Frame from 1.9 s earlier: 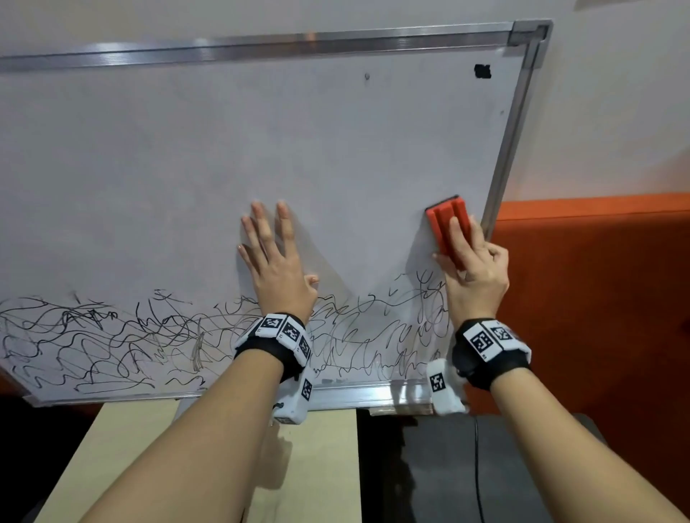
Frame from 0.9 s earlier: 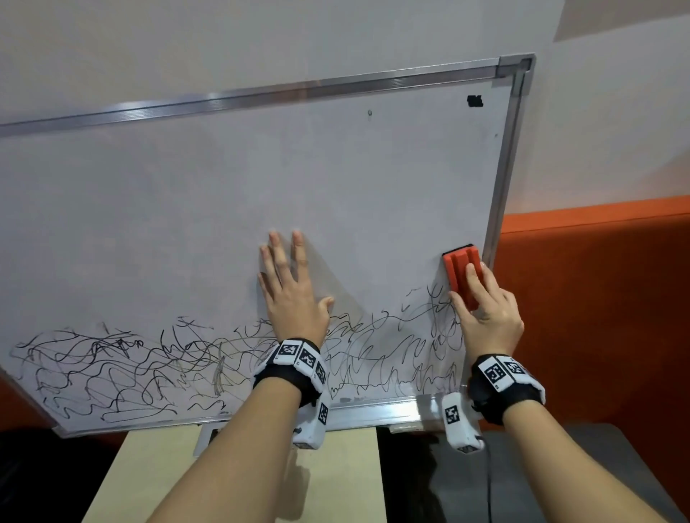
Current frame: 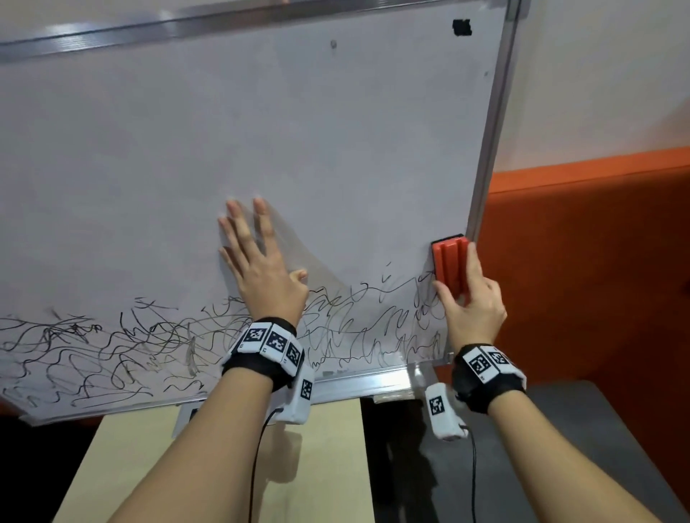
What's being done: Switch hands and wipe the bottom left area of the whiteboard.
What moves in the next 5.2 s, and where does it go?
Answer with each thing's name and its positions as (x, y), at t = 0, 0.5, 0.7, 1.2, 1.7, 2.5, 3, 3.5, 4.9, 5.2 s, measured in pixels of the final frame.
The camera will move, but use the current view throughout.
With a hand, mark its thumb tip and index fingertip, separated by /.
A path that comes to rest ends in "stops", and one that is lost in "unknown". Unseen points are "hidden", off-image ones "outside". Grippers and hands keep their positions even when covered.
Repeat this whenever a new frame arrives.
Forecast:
red whiteboard eraser: (453, 267) (364, 256) (433, 249) (412, 265) (414, 280) (412, 273) (389, 235) (362, 257) (369, 290) (392, 319)
left hand: (300, 272)/(252, 202) (301, 271)/(252, 203) (300, 271)/(253, 202) (300, 272)/(251, 203) (299, 270)/(252, 204) (302, 272)/(252, 205) (301, 276)/(252, 206) (303, 276)/(253, 210) (303, 276)/(255, 215) (300, 278)/(255, 216)
right hand: (436, 282)/(474, 243) (369, 274)/(371, 243) (426, 265)/(441, 234) (414, 282)/(411, 254) (426, 288)/(425, 260) (422, 285)/(417, 254) (408, 249)/(382, 221) (378, 266)/(344, 246) (382, 290)/(352, 283) (402, 324)/(375, 313)

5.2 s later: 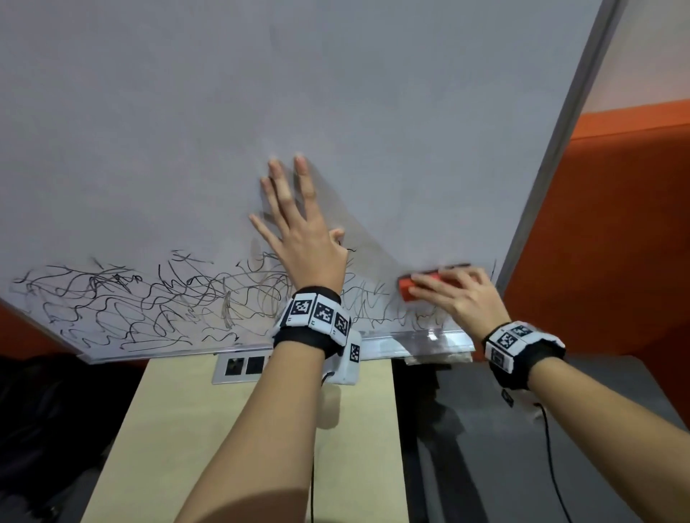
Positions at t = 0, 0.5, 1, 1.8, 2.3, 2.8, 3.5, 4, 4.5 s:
red whiteboard eraser: (433, 283) (458, 293) (481, 261) (485, 298) (483, 307) (481, 310) (420, 309) (496, 262) (491, 270)
right hand: (444, 288)/(415, 275) (463, 297)/(439, 289) (469, 272)/(486, 248) (463, 308)/(493, 307) (460, 319)/(492, 317) (458, 320)/(487, 318) (401, 320)/(428, 320) (473, 271)/(501, 267) (471, 281)/(497, 276)

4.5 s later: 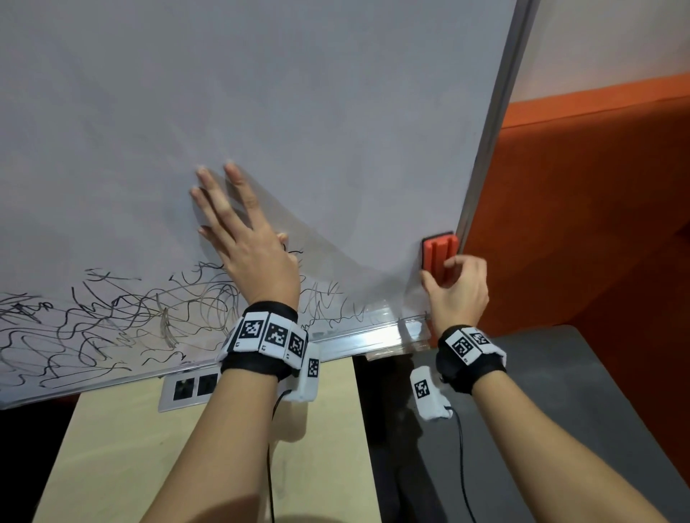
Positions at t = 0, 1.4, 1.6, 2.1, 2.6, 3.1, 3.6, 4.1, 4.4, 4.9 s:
red whiteboard eraser: (440, 260) (341, 298) (325, 269) (326, 314) (305, 302) (316, 333) (293, 320) (325, 311) (320, 290) (316, 284)
left hand: (285, 233)/(224, 171) (280, 241)/(227, 179) (241, 244)/(172, 180) (247, 241)/(179, 186) (235, 243)/(175, 188) (232, 244)/(180, 190) (229, 254)/(179, 191) (237, 265)/(179, 194) (234, 267)/(181, 194) (226, 273)/(182, 197)
right hand: (422, 272)/(446, 265) (329, 311)/(353, 296) (335, 283)/(332, 257) (331, 313)/(319, 306) (321, 297)/(301, 292) (320, 331)/(314, 334) (302, 319)/(292, 316) (332, 301)/(318, 300) (337, 283)/(314, 271) (333, 275)/(310, 263)

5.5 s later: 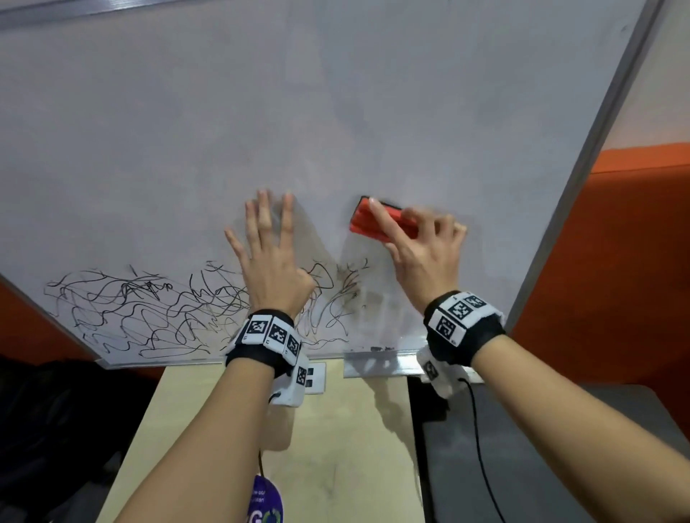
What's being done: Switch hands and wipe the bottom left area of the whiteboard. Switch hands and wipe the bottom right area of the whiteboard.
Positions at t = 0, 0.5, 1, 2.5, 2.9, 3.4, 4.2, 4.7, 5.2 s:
red whiteboard eraser: (385, 223) (374, 239) (348, 236) (350, 289) (363, 290) (325, 275) (304, 303) (313, 306) (315, 323)
left hand: (292, 274)/(283, 194) (286, 269)/(283, 195) (282, 269)/(284, 199) (283, 286)/(286, 220) (343, 265)/(347, 295) (328, 255)/(312, 258) (321, 294)/(294, 296) (333, 297)/(303, 297) (337, 314)/(309, 314)
right hand: (404, 235)/(378, 202) (408, 244)/(367, 223) (373, 244)/(335, 226) (361, 304)/(341, 277) (365, 303)/(360, 277) (369, 262)/(357, 241) (354, 103)/(342, 32) (351, 196)/(320, 163) (350, 198)/(319, 162)

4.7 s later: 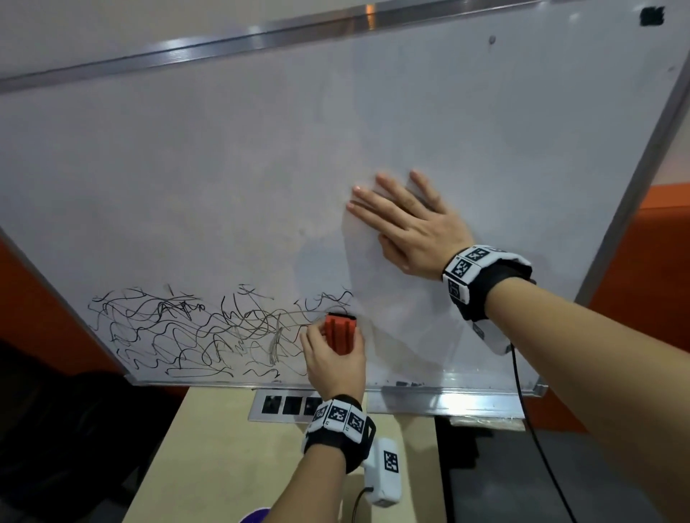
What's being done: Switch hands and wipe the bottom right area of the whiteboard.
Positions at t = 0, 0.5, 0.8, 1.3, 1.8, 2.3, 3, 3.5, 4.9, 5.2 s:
red whiteboard eraser: (341, 334) (341, 351) (342, 294) (374, 337) (312, 367) (316, 366) (336, 353) (332, 343) (319, 330) (309, 290)
left hand: (361, 326)/(331, 325) (364, 343)/(335, 342) (364, 287)/(331, 283) (397, 337)/(367, 331) (331, 366)/(307, 364) (335, 368)/(313, 363) (354, 354)/(328, 346) (352, 344)/(325, 338) (340, 324)/(313, 327) (332, 288)/(303, 291)

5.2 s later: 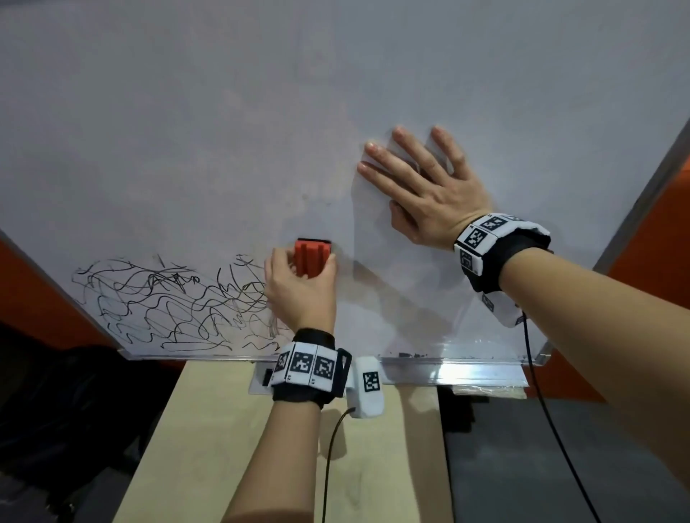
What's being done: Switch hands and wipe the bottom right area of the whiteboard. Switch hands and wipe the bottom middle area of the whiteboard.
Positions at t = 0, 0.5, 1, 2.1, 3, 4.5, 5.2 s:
red whiteboard eraser: (312, 260) (308, 270) (307, 309) (246, 300) (253, 253) (279, 292) (334, 338)
left hand: (337, 257)/(306, 261) (330, 268)/(301, 270) (329, 304)/(305, 303) (266, 292)/(238, 292) (270, 235)/(234, 241) (213, 249)/(180, 177) (212, 249)/(179, 178)
right hand: (395, 192)/(366, 152) (395, 190)/(365, 151) (395, 190)/(364, 151) (394, 192)/(364, 153) (270, 293)/(274, 237) (273, 304)/(254, 299) (324, 359)/(331, 369)

